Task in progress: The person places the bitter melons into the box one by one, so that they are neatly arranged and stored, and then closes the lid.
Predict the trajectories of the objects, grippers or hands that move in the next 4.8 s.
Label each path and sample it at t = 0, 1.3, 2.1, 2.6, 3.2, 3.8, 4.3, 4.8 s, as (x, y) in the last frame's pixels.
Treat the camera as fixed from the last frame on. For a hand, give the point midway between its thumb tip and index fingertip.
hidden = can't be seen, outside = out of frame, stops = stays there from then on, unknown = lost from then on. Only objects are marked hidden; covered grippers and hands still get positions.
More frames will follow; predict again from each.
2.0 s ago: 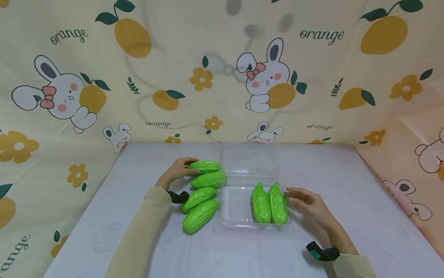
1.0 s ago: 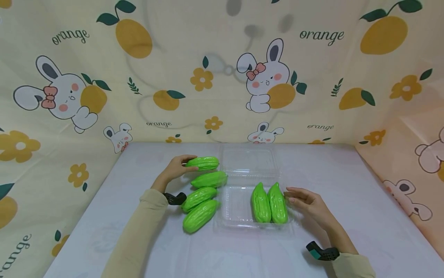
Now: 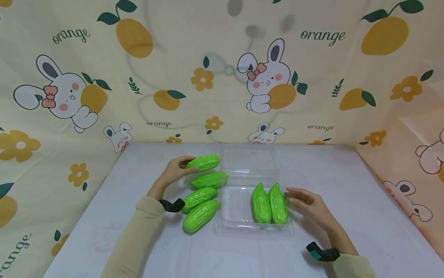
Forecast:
green bitter melon: (202, 163) (206, 169) (210, 171) (213, 173) (220, 181) (224, 183) (228, 186) (231, 188)
left hand: (201, 163) (205, 170) (209, 171) (212, 173) (217, 181) (222, 183) (226, 185) (230, 187)

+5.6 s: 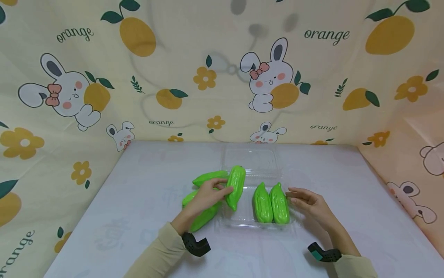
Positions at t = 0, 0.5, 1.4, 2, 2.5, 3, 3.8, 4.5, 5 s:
green bitter melon: (235, 187) (239, 188) (246, 193) (247, 195) (247, 199) stops
left hand: (236, 185) (240, 186) (246, 191) (248, 192) (249, 195) (247, 198) (247, 197) (244, 193) (238, 190)

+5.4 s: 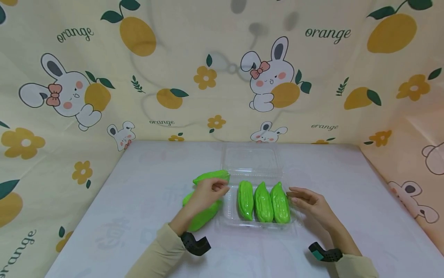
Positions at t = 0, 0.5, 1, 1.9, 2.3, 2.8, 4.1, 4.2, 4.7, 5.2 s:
left hand: (233, 186) (222, 181) (216, 174) (216, 172) (216, 174) (216, 175) (216, 176) (216, 176) (213, 174) (210, 173)

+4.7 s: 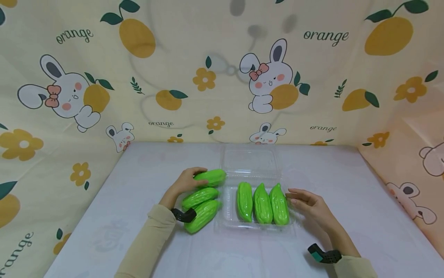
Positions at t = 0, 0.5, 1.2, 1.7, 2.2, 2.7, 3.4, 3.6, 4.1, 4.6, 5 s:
green bitter melon: (209, 178) (206, 178) (204, 177) (204, 176) (205, 177) (210, 181) (216, 184) (217, 184) (221, 187) (226, 191) (228, 193)
left hand: (212, 175) (209, 175) (207, 174) (206, 174) (207, 174) (212, 177) (218, 181) (219, 181) (222, 183) (228, 187) (229, 187)

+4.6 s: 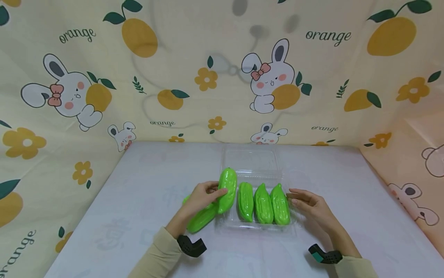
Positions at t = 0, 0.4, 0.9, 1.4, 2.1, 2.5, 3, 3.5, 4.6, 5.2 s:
green bitter melon: (227, 191) (228, 192) (233, 195) (233, 196) (235, 197) (226, 199) stops
left hand: (229, 187) (230, 187) (235, 191) (236, 188) (233, 190) (224, 189) (214, 187) (202, 186) (200, 192) (200, 194)
right hand: (295, 196) (295, 196) (295, 196) (295, 196) (295, 196) (295, 196) (295, 196) (294, 196) (283, 197) (283, 197)

